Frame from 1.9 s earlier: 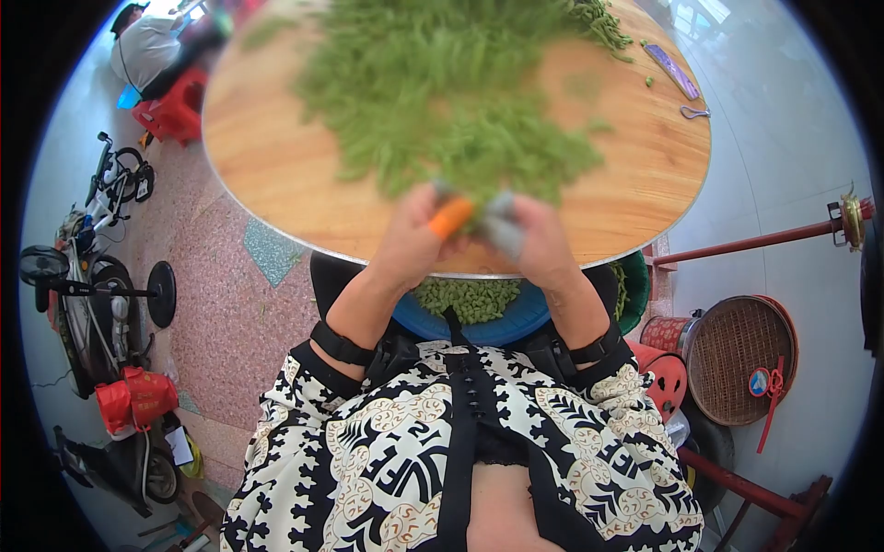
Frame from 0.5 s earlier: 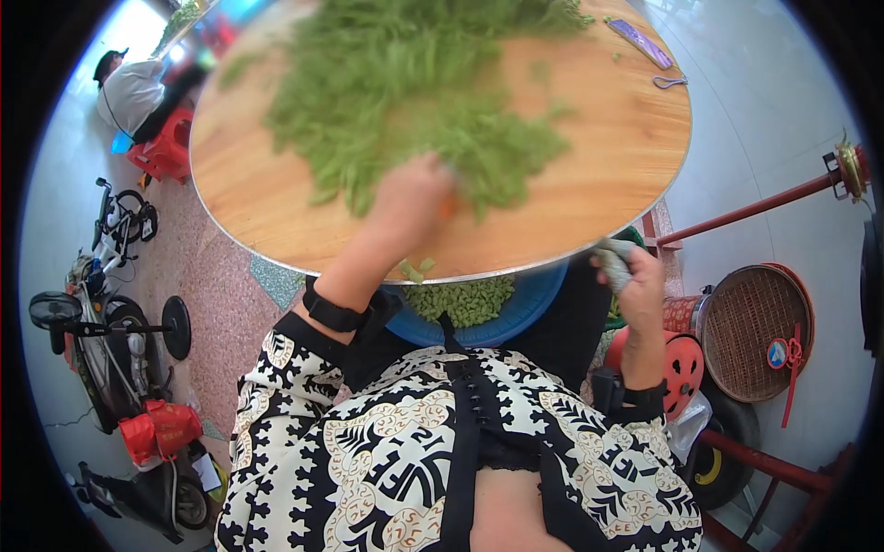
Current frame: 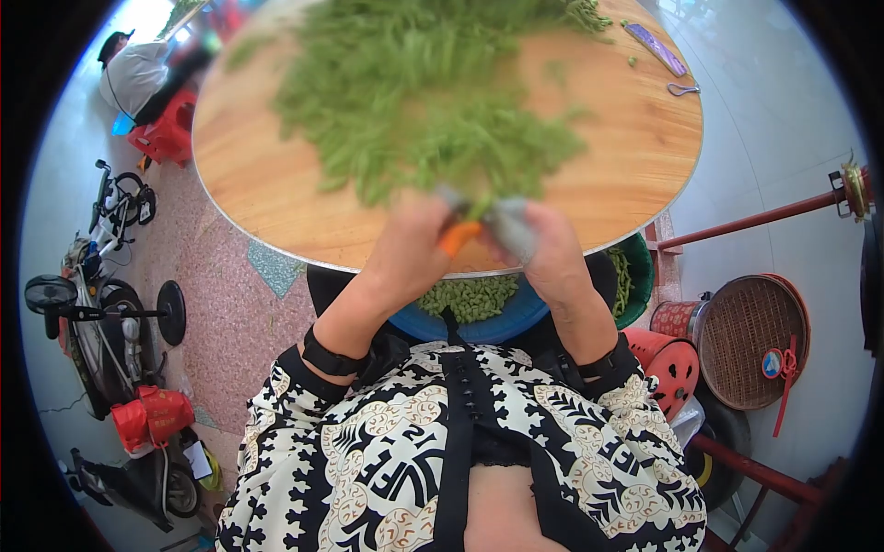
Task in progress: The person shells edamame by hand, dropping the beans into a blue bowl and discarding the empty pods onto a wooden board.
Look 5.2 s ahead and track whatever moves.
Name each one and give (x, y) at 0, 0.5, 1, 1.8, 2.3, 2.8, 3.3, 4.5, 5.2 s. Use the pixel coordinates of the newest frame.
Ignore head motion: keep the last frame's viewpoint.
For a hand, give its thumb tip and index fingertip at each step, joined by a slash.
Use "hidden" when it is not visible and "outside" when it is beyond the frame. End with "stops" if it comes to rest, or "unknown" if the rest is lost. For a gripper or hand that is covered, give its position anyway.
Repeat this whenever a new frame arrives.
green edamame pod: (479, 208) (470, 214) (467, 216) (458, 202) (455, 206) hidden hidden hidden hidden
green edamame pod: hidden hidden hidden hidden hidden (452, 192) (445, 220) (470, 217) (465, 223)
left hand: (474, 228)/(464, 209) (462, 232)/(452, 217) (461, 234)/(452, 224) (456, 210)/(459, 216) (447, 219)/(457, 207) (436, 189)/(435, 189) (420, 220)/(437, 207) (455, 217)/(452, 215) (448, 223)/(446, 218)
right hand: (497, 225)/(486, 220) (483, 231)/(473, 223) (477, 225)/(473, 223) (473, 212)/(474, 214) (482, 215)/(482, 209) (474, 209)/(467, 197) (468, 234)/(459, 219) (499, 238)/(487, 226) (471, 238)/(468, 232)

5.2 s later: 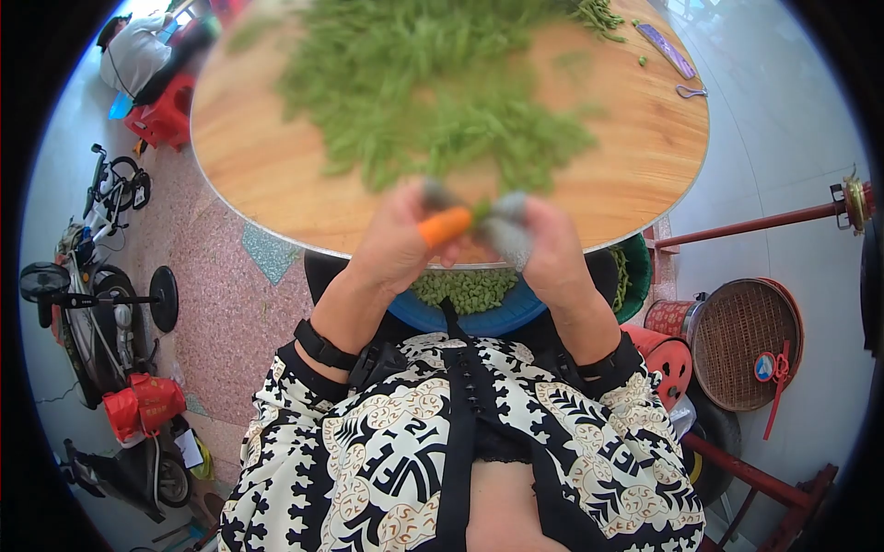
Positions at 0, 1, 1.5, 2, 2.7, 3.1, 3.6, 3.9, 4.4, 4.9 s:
left hand: (464, 212)/(461, 206) (473, 228)/(470, 223) (473, 238)/(468, 237) (475, 239)/(473, 247) (474, 245)/(460, 224) (482, 234)/(469, 213) (467, 234)/(465, 220) (465, 217)/(466, 216) (464, 214)/(468, 214) (448, 211)/(457, 207)
right hand: (486, 229)/(483, 222) (505, 223)/(495, 214) (494, 234)/(484, 228) (492, 238)/(480, 232) (495, 230)/(492, 222) (496, 228)/(491, 221) (488, 232)/(484, 227) (492, 229)/(485, 223) (493, 226)/(489, 218) (515, 222)/(512, 210)

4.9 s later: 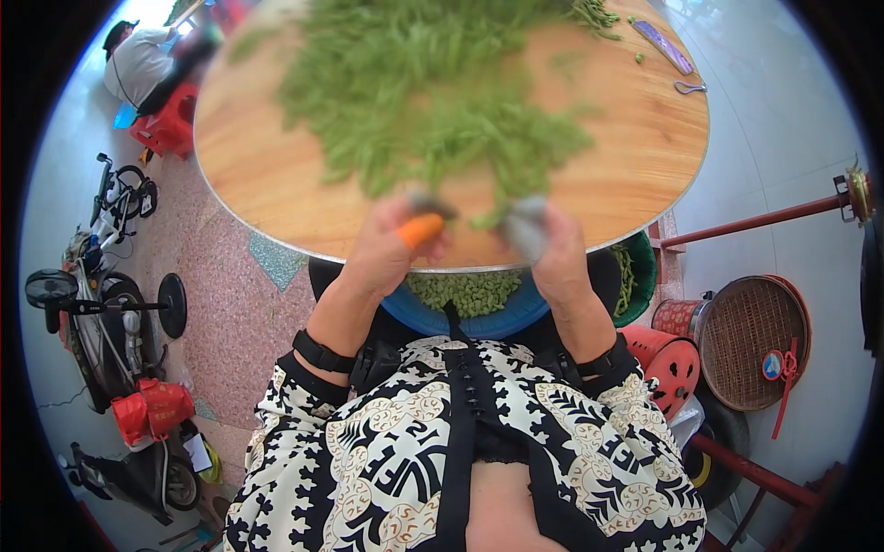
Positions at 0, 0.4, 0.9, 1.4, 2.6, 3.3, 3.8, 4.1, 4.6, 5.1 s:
green edamame pod: (486, 221) (463, 231) (459, 228) (457, 224) (503, 244) (498, 254) hidden hidden hidden hidden
green edamame pod: hidden hidden hidden hidden hidden hidden hidden (494, 216) (490, 214) (476, 221)
left hand: (440, 215)/(450, 211) (452, 214)/(458, 204) (453, 220)/(455, 204) (461, 233)/(461, 223) (485, 255)/(504, 246) (474, 261)/(493, 255) (482, 226)/(494, 217) (489, 238)/(491, 221) (477, 233)/(475, 211) (465, 232)/(459, 216)
right hand: (508, 225)/(504, 212) (478, 241)/(473, 227) (473, 234)/(470, 223) (478, 241)/(478, 225) (522, 257)/(522, 243) (515, 270)/(519, 251) (660, 290)/(661, 273) (654, 261)/(655, 246) (505, 233)/(494, 222) (484, 232)/(479, 223)

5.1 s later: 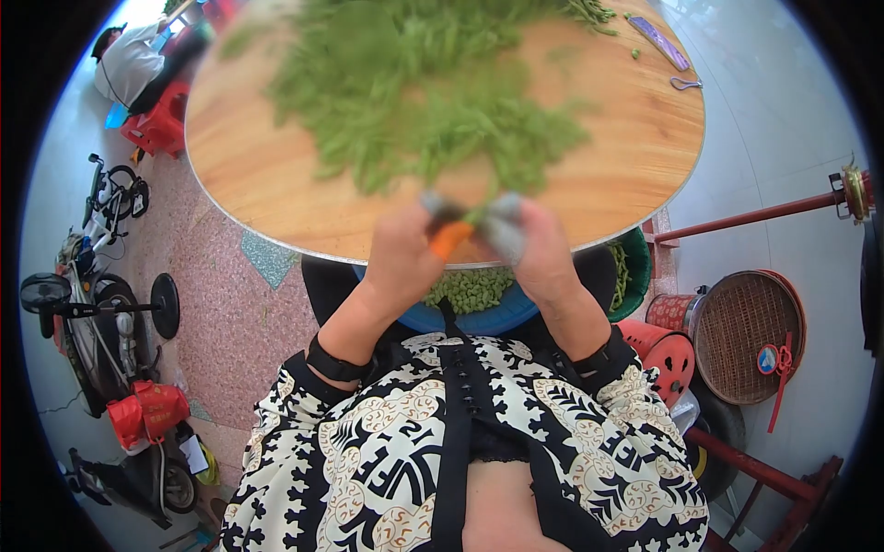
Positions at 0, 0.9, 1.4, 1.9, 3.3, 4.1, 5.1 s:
green edamame pod: (474, 217) (598, 256) hidden hidden hidden hidden hidden
green edamame pod: hidden hidden hidden hidden (472, 217) (479, 219) (488, 239)
left hand: (463, 228)/(456, 211) (464, 265)/(488, 255) (479, 190)/(488, 182) (406, 173)/(410, 171) (468, 235)/(455, 222) (466, 246)/(456, 230) (470, 270)/(475, 262)
right hand: (482, 227)/(477, 219) (609, 263)/(608, 254) (605, 257)/(604, 246) (451, 249)/(444, 234) (482, 231)/(477, 222) (485, 236)/(479, 226) (502, 257)/(498, 248)

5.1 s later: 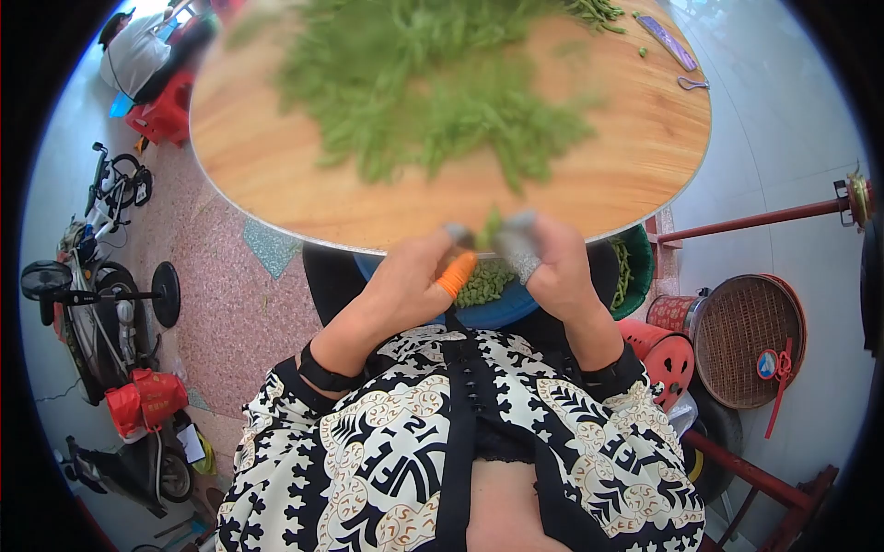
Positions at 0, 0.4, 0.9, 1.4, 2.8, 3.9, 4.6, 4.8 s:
green edamame pod: (490, 229) (475, 218) (479, 226) (483, 230) (485, 244) hidden hidden hidden
left hand: (471, 259)/(477, 252) (470, 224)/(476, 217) (469, 243)/(462, 230) (472, 246)/(461, 229) (467, 243)/(484, 233) (455, 263)/(471, 259) (489, 158)/(487, 161) (501, 203)/(503, 211)
right hand: (504, 247)/(500, 238) (503, 241)/(493, 226) (495, 240)/(486, 231) (491, 235)/(486, 233) (504, 259)/(503, 247) (539, 241)/(536, 233) (554, 219)/(545, 199) (539, 219)/(526, 196)

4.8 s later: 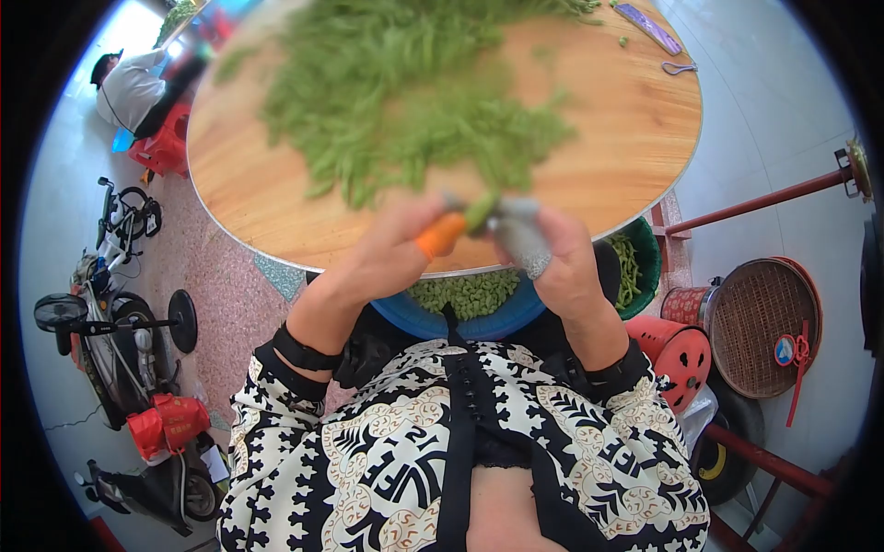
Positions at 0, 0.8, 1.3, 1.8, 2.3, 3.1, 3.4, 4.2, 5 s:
green edamame pod: (481, 211) (474, 218) (458, 227) (450, 241) (428, 231) (453, 216) (445, 223) (448, 231) (459, 236)
left hand: (465, 224)/(471, 230) (453, 246)/(438, 230) (418, 214)/(451, 248) (451, 228)/(454, 223) (433, 217)/(443, 207) (436, 224)/(445, 227) (439, 224)/(446, 211) (440, 238)/(448, 219) (443, 246)/(451, 226)
right hand: (503, 235)/(489, 213) (481, 235)/(473, 224) (475, 238)/(467, 227) (466, 248)/(463, 243) (454, 251)/(456, 239) (460, 241)/(454, 224) (462, 245)/(458, 227) (469, 239)/(460, 226) (475, 238)/(464, 225)

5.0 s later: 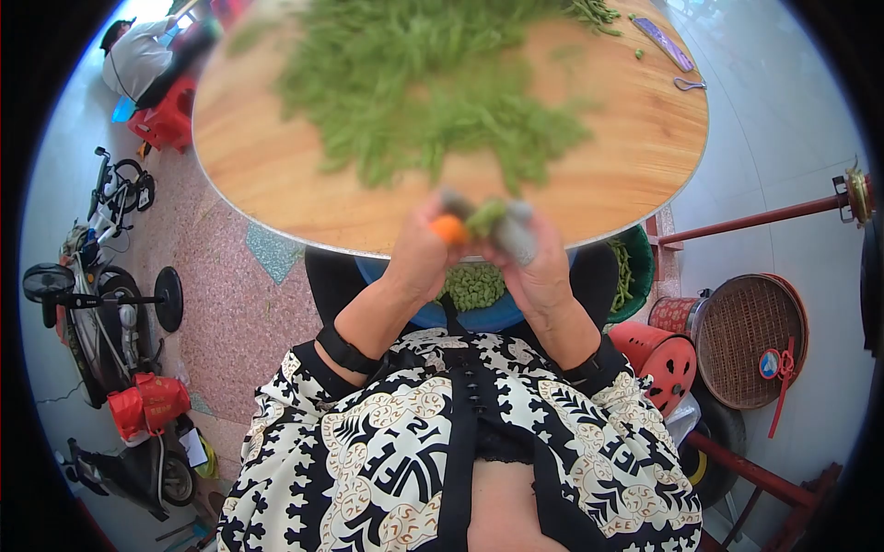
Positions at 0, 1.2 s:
left hand: (468, 227)/(477, 208) (475, 166)/(489, 153)
right hand: (502, 221)/(491, 208) (663, 269)/(661, 261)

